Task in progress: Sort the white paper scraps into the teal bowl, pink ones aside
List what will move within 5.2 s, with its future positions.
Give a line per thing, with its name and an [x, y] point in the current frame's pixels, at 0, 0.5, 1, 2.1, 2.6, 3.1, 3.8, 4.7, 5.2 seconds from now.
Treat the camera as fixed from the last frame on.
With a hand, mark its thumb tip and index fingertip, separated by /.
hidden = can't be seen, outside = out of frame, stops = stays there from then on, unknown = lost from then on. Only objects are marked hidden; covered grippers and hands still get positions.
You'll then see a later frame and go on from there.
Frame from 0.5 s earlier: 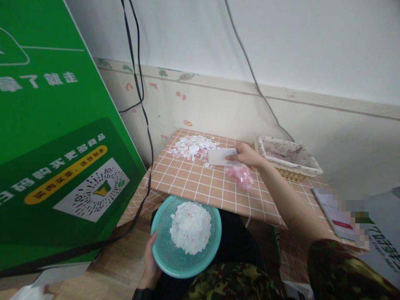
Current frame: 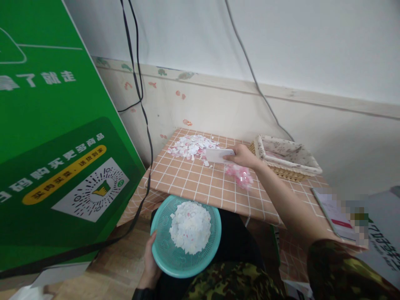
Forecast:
white smartphone: [221, 156] [221, 157] [220, 159] [212, 161] [218, 166] [205, 171] [219, 158] [218, 144] [217, 145]
small white paper scraps: [206, 163] [206, 163] [206, 163] [206, 163] [206, 163] [193, 175] hidden hidden hidden
right hand: [227, 158]/[225, 158] [227, 158]/[224, 158] [226, 161]/[225, 161] [217, 164]/[215, 164] [225, 175]/[222, 175] [211, 177]/[205, 172] [224, 163]/[222, 165] [224, 146]/[225, 147] [223, 147]/[225, 147]

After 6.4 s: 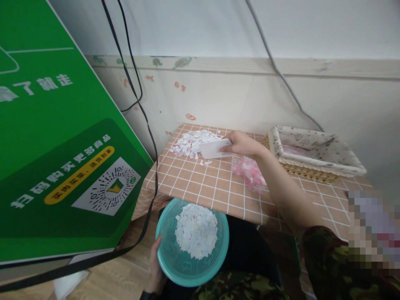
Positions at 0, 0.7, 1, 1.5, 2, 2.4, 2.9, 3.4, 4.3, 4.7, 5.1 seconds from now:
white smartphone: [216, 148] [223, 153] [223, 152] [219, 151] [220, 150] [211, 152] [213, 150] [220, 154] [218, 166] [227, 164] [226, 175]
right hand: [224, 151]/[226, 152] [231, 153]/[232, 154] [232, 152]/[234, 152] [228, 153]/[231, 154] [227, 152]/[233, 152] [220, 155]/[219, 155] [222, 152]/[227, 153] [229, 154]/[230, 155] [225, 169]/[226, 172] [232, 168]/[236, 175] [231, 179]/[234, 189]

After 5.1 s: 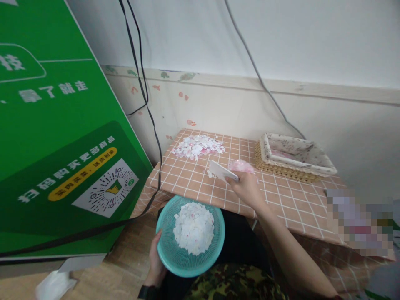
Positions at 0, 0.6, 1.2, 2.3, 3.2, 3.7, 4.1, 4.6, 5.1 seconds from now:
white smartphone: [224, 172] [223, 183] [221, 182] [226, 155] [226, 149] [227, 149] [226, 148] [224, 148] [222, 149]
left hand: [164, 232]/[169, 227] [163, 227]/[166, 223] [161, 224]/[166, 220] [165, 231]/[168, 227] stops
right hand: [228, 176]/[231, 185] [230, 189]/[223, 187] [230, 188]/[223, 182] [228, 160]/[229, 163] [232, 151]/[234, 153] [233, 150]/[235, 152] [232, 151]/[234, 153] [229, 151]/[231, 152] [228, 151]/[231, 152]

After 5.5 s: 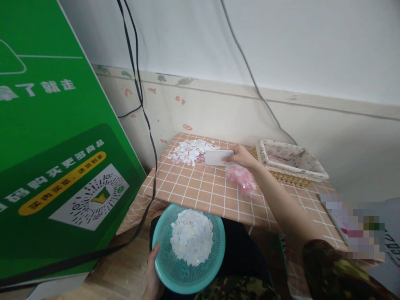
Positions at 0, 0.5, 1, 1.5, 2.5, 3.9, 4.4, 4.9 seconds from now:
white smartphone: [219, 157] [217, 155] [219, 155] [224, 161] [217, 168] [204, 160] [204, 159] [199, 158]
right hand: [226, 159]/[229, 160] [223, 158]/[223, 159] [225, 158]/[226, 158] [228, 164]/[228, 167] [223, 173]/[221, 174] [211, 162]/[210, 162] [211, 160]/[209, 160] [207, 159]/[201, 158]

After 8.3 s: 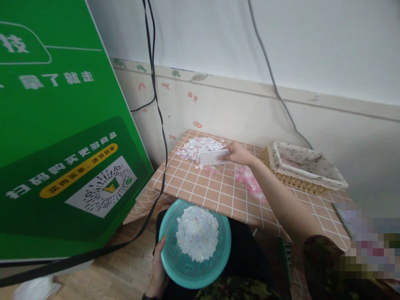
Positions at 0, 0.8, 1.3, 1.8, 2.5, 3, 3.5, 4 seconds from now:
white smartphone: [215, 157] [215, 159] [214, 162] [215, 160] [209, 168] [207, 170] [210, 167] [207, 165]
right hand: [222, 159]/[224, 159] [220, 161]/[222, 161] [220, 165]/[221, 165] [223, 163]/[225, 164] [216, 173]/[216, 176] [216, 174]/[215, 178] [217, 173]/[216, 176] [213, 171]/[212, 175]

